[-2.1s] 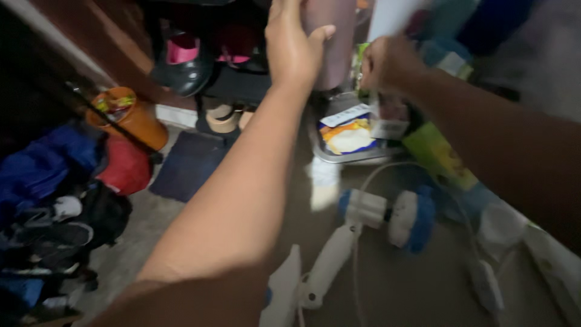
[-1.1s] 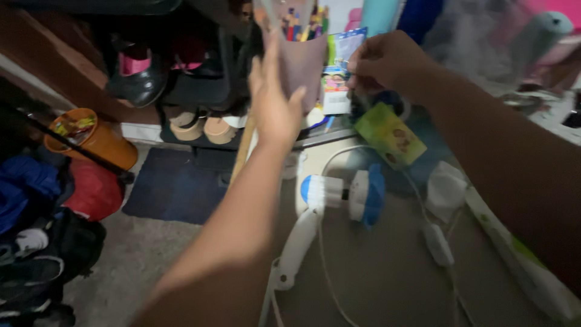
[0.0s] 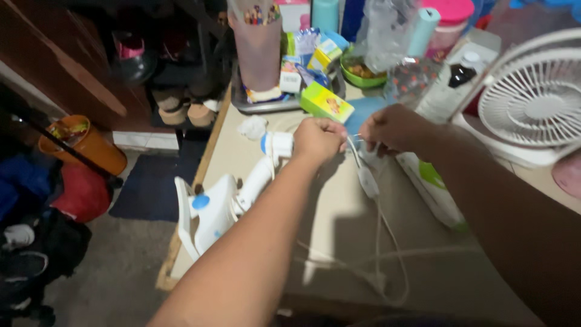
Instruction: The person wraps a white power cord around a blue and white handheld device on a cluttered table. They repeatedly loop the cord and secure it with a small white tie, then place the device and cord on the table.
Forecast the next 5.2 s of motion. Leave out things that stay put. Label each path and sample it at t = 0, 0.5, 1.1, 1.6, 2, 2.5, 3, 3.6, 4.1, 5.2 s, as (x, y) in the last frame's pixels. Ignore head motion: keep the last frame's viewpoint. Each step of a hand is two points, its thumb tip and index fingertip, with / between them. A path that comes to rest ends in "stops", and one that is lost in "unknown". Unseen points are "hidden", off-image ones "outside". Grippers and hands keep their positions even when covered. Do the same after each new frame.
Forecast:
white power cord with switch and plug: (365, 180) (365, 180) (356, 161) (367, 178) (338, 140) (280, 112) (248, 126) (276, 168) (296, 150) (290, 163)
blue and white clip fan body: (254, 182) (254, 182) (254, 182) (254, 182) (254, 182) (254, 182) (254, 182) (254, 182) (237, 188) (253, 178)
green and yellow carton: (327, 104) (327, 104) (327, 104) (327, 104) (327, 104) (327, 104) (327, 104) (292, 108) (310, 116) (288, 35)
white and green wet wipes pack: (431, 189) (431, 189) (431, 189) (431, 189) (431, 189) (431, 189) (398, 171) (415, 178) (436, 188) (436, 188)
metal safety pin: (355, 137) (406, 196) (393, 207) stops
left hand: (342, 137)/(344, 135) (373, 224)/(354, 213) (349, 156)/(351, 147) (362, 184)/(364, 172) (308, 128)/(312, 126) (268, 124)/(278, 125) (218, 108)/(233, 102) (276, 171)/(284, 179) (276, 137)/(255, 125) (254, 123)/(259, 125)
right hand: (365, 134)/(367, 140) (395, 175)/(394, 175) (444, 148)/(439, 134) (489, 134)/(493, 108) (425, 115)/(411, 85) (372, 33)/(360, 19) (361, 166)/(356, 147) (307, 120)/(295, 109) (315, 128)/(315, 103) (290, 103)/(283, 108)

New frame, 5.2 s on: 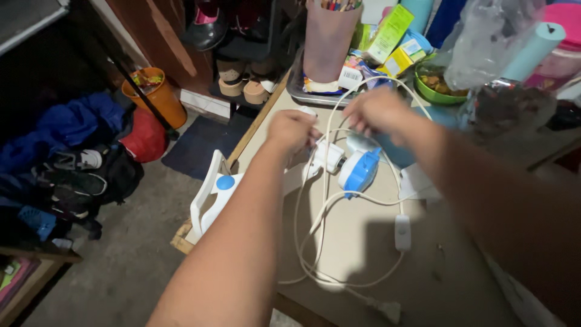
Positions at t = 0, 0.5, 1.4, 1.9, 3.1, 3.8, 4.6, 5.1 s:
white power cord with switch and plug: (336, 173) (333, 184) (322, 147) (334, 163) (293, 124) (310, 126) (311, 103) (309, 121)
blue and white clip fan body: (292, 177) (265, 177) (285, 208) stops
white face mask: (419, 182) (419, 182) (439, 230) (436, 205) outside stops
left hand: (315, 121)/(319, 125) (323, 173)/(317, 177) (278, 83)/(282, 83) (301, 172)/(288, 161) (232, 43)/(240, 33) (256, 29)/(265, 24) (236, 37)/(248, 24) (273, 26)/(287, 10)
right hand: (360, 112)/(350, 115) (373, 134)/(365, 130) (402, 121)/(410, 149) (419, 152)/(432, 153) (441, 157)/(447, 162) (366, 137)/(360, 140) (367, 164)/(346, 153) (348, 152)/(328, 146)

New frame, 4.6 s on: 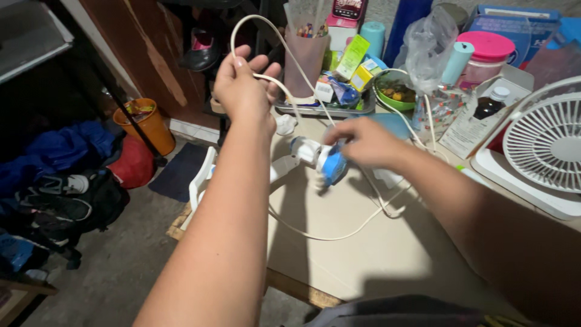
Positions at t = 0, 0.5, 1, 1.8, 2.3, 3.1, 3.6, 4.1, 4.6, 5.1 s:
white power cord with switch and plug: (295, 104) (295, 118) (365, 122) (321, 97) (297, 135) (337, 144) (304, 136) (297, 142) (334, 118) (338, 118)
left hand: (237, 56)/(246, 47) (264, 47)/(274, 36) (338, 82)/(355, 105) (286, 67)/(298, 62) (267, 106)/(281, 107) (331, 117)/(351, 134) (296, 101)/(302, 106) (289, 122)/(295, 128) (341, 104)/(354, 115) (346, 123)/(346, 122)
right hand: (344, 152)/(326, 146) (324, 135)/(310, 133) (371, 46)/(352, 62) (370, 107)/(363, 124) (310, 167)/(327, 184) (333, 86)/(338, 103) (336, 118)/(317, 146) (367, 111)/(372, 103) (333, 75)/(326, 73) (335, 77)/(327, 89)

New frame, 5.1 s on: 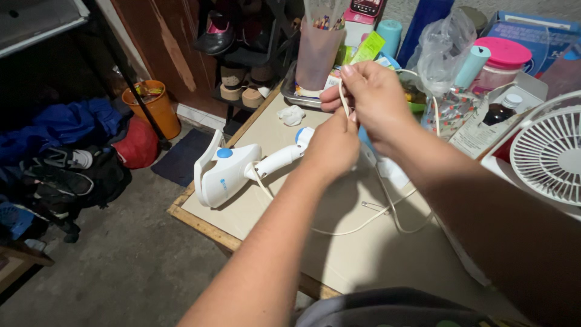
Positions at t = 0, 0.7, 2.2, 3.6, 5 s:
white power cord with switch and plug: (347, 109) (309, 89) (332, 118) (352, 113) (344, 109)
left hand: (354, 114)/(353, 115) (303, 68)/(319, 76) (333, 91)/(339, 115) (358, 95)/(366, 119) (339, 81)/(365, 99)
right hand: (348, 67)/(338, 78) (339, 71)/(337, 113) (361, 53)/(359, 57) (343, 61)/(340, 79) (353, 54)/(353, 62)

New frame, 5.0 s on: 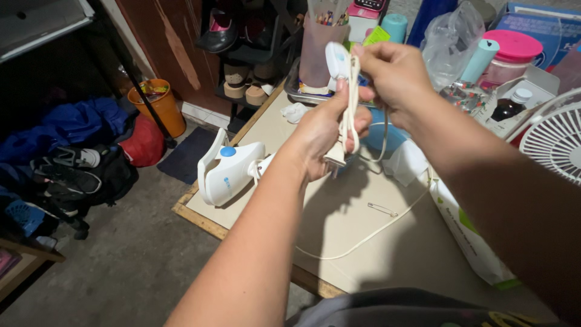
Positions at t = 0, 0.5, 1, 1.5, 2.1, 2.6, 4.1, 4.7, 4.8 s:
white power cord with switch and plug: (348, 107) (354, 93) (352, 79) (350, 104) (258, 87) (358, 100) (325, 100) (276, 93) (240, 80)
left hand: (342, 79)/(369, 98) (353, 85)/(370, 95) (347, 103)/(344, 99) (359, 85)/(364, 94) (250, 64)/(264, 75) (354, 90)/(363, 111) (334, 104)/(335, 112) (275, 81)/(290, 99) (231, 60)/(249, 70)
right hand: (356, 51)/(357, 59) (369, 65)/(356, 64) (337, 66)/(331, 74) (353, 51)/(337, 83) (379, 126)/(378, 134) (369, 23)/(364, 34) (314, 71)/(313, 86) (313, 137)/(301, 131) (313, 161)/(311, 176)

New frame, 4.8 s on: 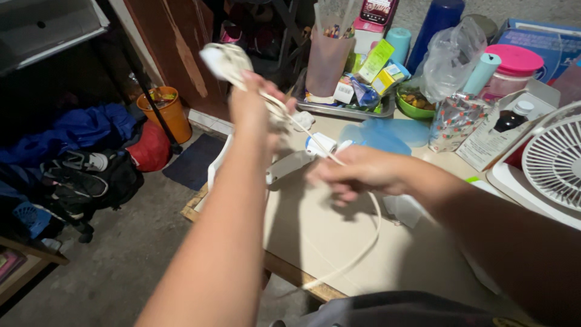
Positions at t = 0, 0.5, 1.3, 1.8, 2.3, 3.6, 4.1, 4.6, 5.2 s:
white power cord with switch and plug: (254, 91) (328, 137) (329, 126) (328, 108) (368, 118) (345, 112) (328, 81) (308, 77) (239, 94)
left hand: (246, 72)/(262, 82) (328, 122)/(337, 141) (328, 106)/(342, 120) (335, 105)/(335, 120) (382, 118)/(381, 135) (337, 99)/(359, 117) (335, 93)/(329, 91) (315, 99)/(307, 97) (234, 72)/(250, 85)
right hand: (322, 169)/(320, 184) (353, 50)/(350, 58) (346, 106)/(342, 108) (339, 116)/(336, 115) (353, 71)/(357, 76) (349, 57)/(348, 65) (353, 54)/(336, 62) (317, 64)/(309, 67) (268, 176)/(265, 174)

